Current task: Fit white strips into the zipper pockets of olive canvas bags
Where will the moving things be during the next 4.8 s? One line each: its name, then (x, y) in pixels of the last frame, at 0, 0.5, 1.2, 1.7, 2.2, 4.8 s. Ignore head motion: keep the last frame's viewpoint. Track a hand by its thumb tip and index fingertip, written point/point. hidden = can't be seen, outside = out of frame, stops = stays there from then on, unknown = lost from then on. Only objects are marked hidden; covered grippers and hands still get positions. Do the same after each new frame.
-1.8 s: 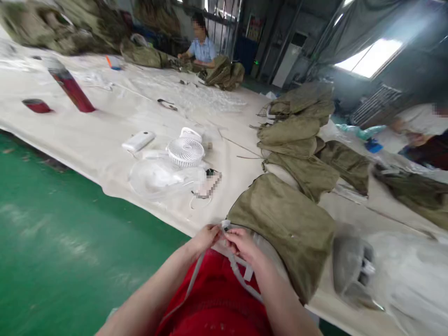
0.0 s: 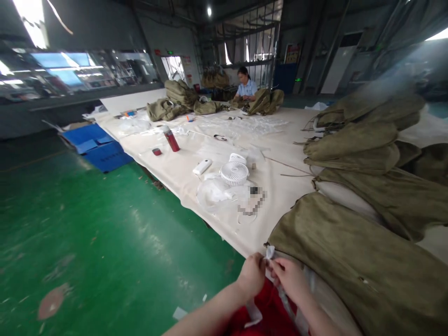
olive canvas bag: (350, 266) (356, 268) (351, 266) (350, 263) (351, 262) (445, 285)
olive canvas bag: (385, 198) (385, 198) (385, 198) (385, 198) (385, 198) (319, 256)
long white strip: (253, 312) (250, 302) (251, 299) (251, 292) (255, 306) (241, 323)
left hand: (265, 260)/(266, 268) (269, 265)/(267, 268) (270, 267)/(269, 269) (279, 272)/(275, 274) (280, 270)/(270, 269) unknown
right hand: (271, 260)/(269, 271) (269, 265)/(266, 268) (272, 263)/(272, 269) (275, 250)/(280, 261) (334, 264)/(327, 267) (400, 303)/(397, 292)

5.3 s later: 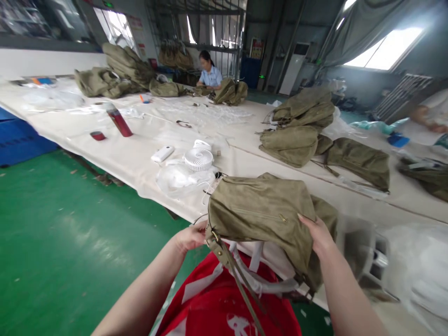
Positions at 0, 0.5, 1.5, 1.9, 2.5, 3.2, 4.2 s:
olive canvas bag: (262, 215) (290, 215) stops
long white strip: (201, 285) (201, 285) (185, 277) (182, 279) (178, 279) (180, 281) (202, 284)
left hand: (207, 242)/(222, 229) (229, 233)/(223, 241) (196, 263)/(191, 276) (192, 264)/(185, 279) (191, 261)/(187, 272) (193, 263)/(183, 277) (178, 241)/(176, 245)
right hand: (298, 215)/(299, 210) (338, 230)/(354, 223) (196, 269)/(197, 269) (193, 266)/(196, 270) (192, 263)/(197, 266) (191, 271)/(195, 273) (194, 301)/(195, 259)

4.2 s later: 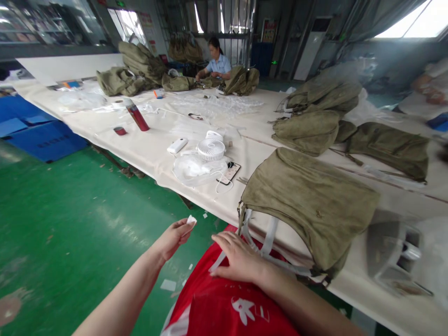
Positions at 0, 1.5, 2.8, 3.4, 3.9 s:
olive canvas bag: (308, 203) (297, 194) stops
long white strip: (218, 261) (247, 242) hidden hidden hidden
small white strip piece: (191, 221) (283, 204) (290, 213) (292, 218) (290, 218)
left hand: (196, 222)/(194, 227) (284, 205)/(284, 207) (290, 214)/(290, 221) (295, 214)/(296, 222) (291, 214)/(293, 217)
right hand: (211, 275)/(211, 239) (310, 215)/(312, 213) (300, 219)/(295, 218) (299, 217)/(294, 220) (297, 214)/(291, 217)

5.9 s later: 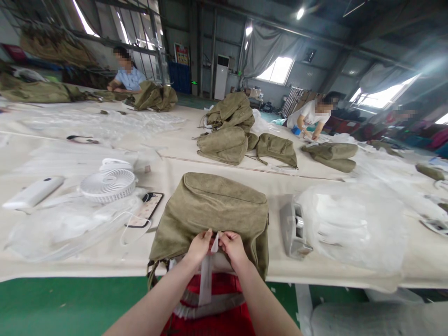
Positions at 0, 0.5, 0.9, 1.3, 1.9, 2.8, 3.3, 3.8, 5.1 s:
olive canvas bag: (214, 217) (213, 218) (212, 216) (208, 224) (206, 221) (222, 215) (217, 217) stops
small white strip piece: (216, 242) (216, 237) (217, 235) (217, 233) (219, 233) (217, 234) (216, 237) (216, 237) hidden
left hand: (212, 230)/(217, 240) (212, 241)/(216, 243) (214, 236)/(216, 244) (215, 235)/(216, 244) (217, 236)/(218, 243) (218, 237)/(217, 246) (215, 239)/(217, 246) (216, 234)/(216, 246) (208, 248)/(212, 245)
right hand: (219, 232)/(219, 243) (218, 233)/(220, 245) (219, 235)/(219, 242) (315, 243)/(314, 240) (309, 254)/(308, 258) (223, 249)/(223, 249) (216, 238)/(216, 244) (218, 239)/(217, 245) (213, 236)/(216, 247)

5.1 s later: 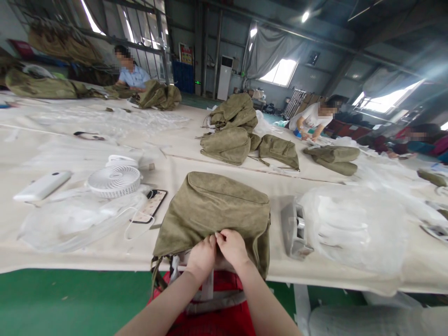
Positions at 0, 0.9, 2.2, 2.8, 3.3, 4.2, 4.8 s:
left hand: (211, 245)/(214, 242) (216, 240)/(216, 248) (232, 229)/(233, 229) (233, 232)/(234, 231) (239, 229)/(244, 225) (220, 237)/(218, 211) (215, 239)/(212, 213)
right hand: (216, 233)/(218, 244) (218, 236)/(218, 245) (231, 238)/(231, 243) (237, 231)/(234, 238) (237, 243)/(235, 243) (235, 241)/(237, 241) (226, 233)/(231, 223)

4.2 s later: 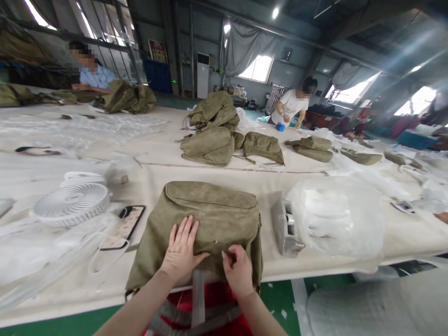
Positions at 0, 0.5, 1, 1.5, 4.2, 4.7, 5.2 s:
olive canvas bag: (202, 229) (203, 222) (205, 224) (210, 227) (190, 227) stops
long white strip: hidden hidden hidden hidden (227, 215) (109, 328) outside
left hand: (209, 248)/(203, 221) (204, 252)/(197, 224) (202, 251)/(198, 225) (112, 270)/(117, 264) (131, 250)/(134, 244) (111, 271)/(129, 271) (61, 272)/(88, 265)
right hand: (226, 251)/(228, 250) (215, 243)/(220, 232) (217, 242)/(219, 231) (237, 240)/(237, 231) (225, 246)/(219, 247) outside outside

